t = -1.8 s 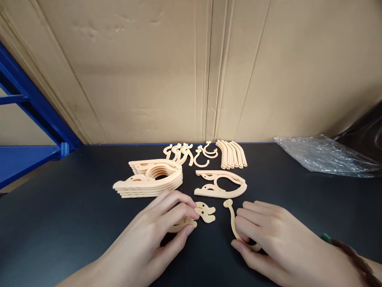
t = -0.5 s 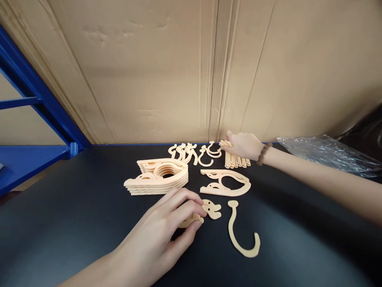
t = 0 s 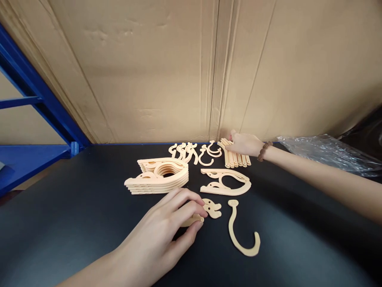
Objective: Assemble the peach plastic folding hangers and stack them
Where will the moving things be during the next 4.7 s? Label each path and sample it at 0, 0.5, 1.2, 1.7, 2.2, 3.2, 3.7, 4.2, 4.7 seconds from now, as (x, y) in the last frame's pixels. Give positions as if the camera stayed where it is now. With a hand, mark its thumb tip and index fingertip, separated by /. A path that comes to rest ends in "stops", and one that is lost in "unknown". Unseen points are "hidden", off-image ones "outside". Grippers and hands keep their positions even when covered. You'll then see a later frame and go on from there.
peach plastic hanger hook: (233, 237) (233, 237) (233, 237) (235, 220) (249, 230) (263, 161) (264, 164) (262, 167) (267, 170)
long peach plastic hanger arm: hidden (264, 180) (290, 219) (279, 212) (268, 211) (291, 218) (292, 243) (277, 258) (211, 231)
long peach plastic hanger arm: hidden (267, 175) (283, 209) (274, 207) (257, 201) (284, 213) stops
small peach plastic hanger clip: (205, 203) (205, 203) (206, 205) (199, 211) stops
left hand: (196, 216)/(209, 223) (196, 218)/(210, 224) (201, 224)/(216, 225) (252, 249)/(264, 246) (253, 271)/(257, 269) (244, 214)/(251, 210) (237, 209)/(244, 209) (264, 242)/(255, 221) (262, 280)/(261, 256)
right hand: (226, 148)/(227, 142) (249, 166)/(247, 158) (272, 209)/(277, 212) (273, 212)/(268, 213) (278, 217)/(261, 211) (268, 186)/(273, 188) (269, 187)/(275, 194) (269, 190)/(272, 196) (271, 194)/(275, 200)

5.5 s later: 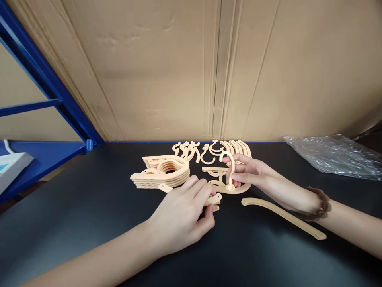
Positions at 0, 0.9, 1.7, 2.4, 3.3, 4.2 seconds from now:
peach plastic hanger hook: (232, 159) (233, 166) (233, 166) (236, 165) (241, 165) (241, 166)
long peach plastic hanger arm: (188, 195) (203, 196) (201, 200) (201, 201) stops
left hand: (207, 202)/(214, 205) (217, 203)/(227, 199) (217, 209)/(229, 203) (220, 210)/(228, 203) (218, 208)/(229, 197) (218, 207)/(228, 196)
right hand: (229, 176)/(222, 164) (233, 182)/(223, 171) (233, 189)/(229, 180) (233, 187)/(232, 180) (233, 182)/(235, 164) (233, 181)/(238, 167)

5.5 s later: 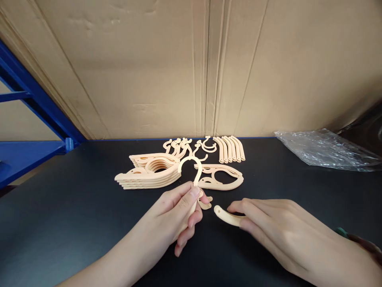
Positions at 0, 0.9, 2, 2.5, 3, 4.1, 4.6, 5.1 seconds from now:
peach plastic hanger hook: (198, 163) (218, 185) (222, 183) (223, 184) (227, 191) (242, 208) (243, 203) (245, 196)
long peach plastic hanger arm: (186, 221) (183, 265) (170, 247) (171, 247) hidden (250, 224) (241, 218) (240, 224)
long peach plastic hanger arm: (239, 222) (241, 227) (241, 238) (241, 239) (250, 237) (247, 194) (242, 194) (253, 187)
small peach plastic hanger clip: hidden (185, 210) (185, 210) (185, 210) (185, 210) (185, 207) (199, 211) (204, 230)
left hand: (209, 186)/(208, 208) (223, 213)/(232, 223) (218, 245)/(222, 235) (214, 241)/(215, 242) unknown
right hand: (242, 221)/(245, 236) (241, 230)/(247, 237) (239, 240)/(256, 262) (238, 241)/(257, 261) (236, 235)/(238, 237) (258, 194)/(256, 199) (240, 220)/(244, 227) (246, 227)/(242, 234)

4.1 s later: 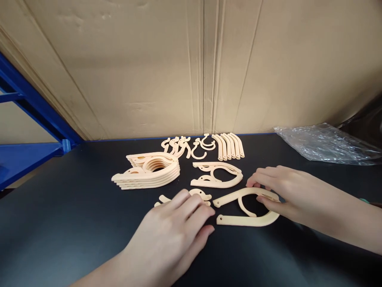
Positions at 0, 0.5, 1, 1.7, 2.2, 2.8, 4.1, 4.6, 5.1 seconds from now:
peach plastic hanger hook: (242, 206) (242, 200) (243, 194) (250, 186) (250, 194) (243, 193) (240, 196) (238, 199) (238, 202)
long peach plastic hanger arm: (249, 222) (240, 217) (239, 222) (238, 221) (233, 239) (230, 238) (227, 240) (228, 241) (231, 244)
long peach plastic hanger arm: (246, 191) (240, 193) (251, 185) (257, 171) (254, 178) (250, 177) (249, 182) (247, 186) (246, 188)
small peach plastic hanger clip: (183, 206) (197, 210) (202, 229) (209, 236) (205, 243) (205, 237) (209, 240) (212, 242) (212, 245)
left hand: (208, 221)/(214, 218) (194, 211)/(198, 214) (198, 220)/(201, 232) (202, 237)/(206, 252) (221, 246)/(204, 252) (222, 242)/(198, 247) (215, 247)/(197, 249) (218, 246)/(197, 253) (223, 249)/(198, 254)
right hand: (257, 191)/(255, 197) (239, 219)/(244, 225) (245, 225)/(241, 232) (246, 225)/(235, 221) (245, 234)/(239, 238) (241, 235)/(234, 235) (240, 236)/(234, 242) (242, 242)/(230, 242) (241, 246)/(239, 255)

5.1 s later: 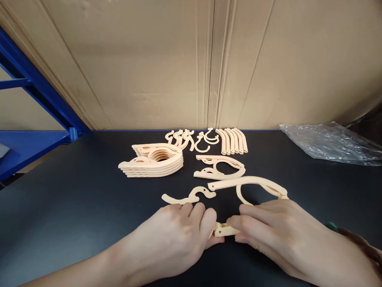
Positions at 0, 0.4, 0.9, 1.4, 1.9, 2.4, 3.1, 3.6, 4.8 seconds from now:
peach plastic hanger hook: (239, 193) (238, 192) (237, 196) (237, 195) (237, 196) (236, 196) (264, 169) (267, 168) (229, 182)
long peach plastic hanger arm: (230, 230) (231, 231) (232, 233) (232, 234) (230, 235) (229, 234) (246, 233) (238, 226) (235, 203)
long peach plastic hanger arm: (248, 180) (247, 180) (246, 184) (245, 183) (245, 182) (244, 182) (290, 171) (288, 171) (250, 183)
small peach plastic hanger clip: (214, 230) (214, 230) (217, 232) hidden hidden hidden hidden (228, 205) (200, 187)
left hand: (224, 233)/(199, 237) (223, 234)/(199, 238) (219, 234)/(198, 238) (215, 237)/(199, 241) (223, 261)/(199, 241) (222, 254)/(200, 245) (217, 243)/(204, 237) (204, 199)/(207, 172) (200, 186)/(213, 179)
right hand: (240, 232)/(238, 240) (238, 235)/(240, 242) (237, 236)/(244, 247) (236, 235)/(246, 246) (239, 237)/(246, 249) (237, 235)/(244, 247) (258, 256)/(271, 218) (252, 244)/(267, 218) (245, 188)/(237, 180)

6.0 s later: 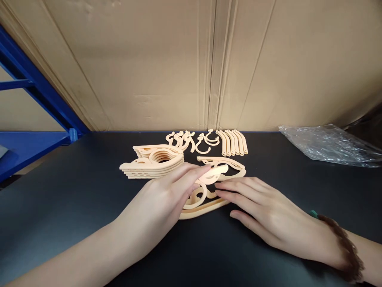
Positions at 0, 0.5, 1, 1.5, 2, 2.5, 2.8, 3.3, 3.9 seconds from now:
peach plastic hanger hook: (202, 199) (206, 211) (205, 211) (204, 201) hidden hidden hidden hidden hidden
long peach plastic hanger arm: (200, 179) (204, 179) (205, 181) (199, 177) (188, 181) (189, 184) (187, 184) (184, 182) (184, 183)
long peach plastic hanger arm: (203, 210) (179, 261) (176, 259) (188, 258) (196, 263) (204, 225) (207, 219) (212, 219) (212, 222)
small peach plastic hanger clip: (209, 179) (213, 184) (214, 188) (208, 180) (204, 182) (208, 189) (206, 188) (200, 179) (201, 180)
small peach plastic hanger clip: (196, 194) (214, 205) (227, 219) (244, 229) (239, 202) (253, 213) (240, 208) (241, 212) (244, 222)
left hand: (192, 183)/(213, 169) (200, 186)/(211, 173) (202, 186)/(210, 177) (198, 180)/(198, 180) (211, 276)/(215, 248) (217, 230)/(213, 230) (220, 223)/(221, 224) (223, 219)/(215, 230) (222, 222)/(215, 233)
right hand: (232, 211)/(216, 198) (238, 216)/(228, 216) (250, 229)/(239, 234) (248, 223)/(256, 238) (245, 206)/(241, 211) (239, 214)/(227, 209) (239, 211)/(239, 228) (240, 219)/(254, 237) (238, 229)/(245, 235)

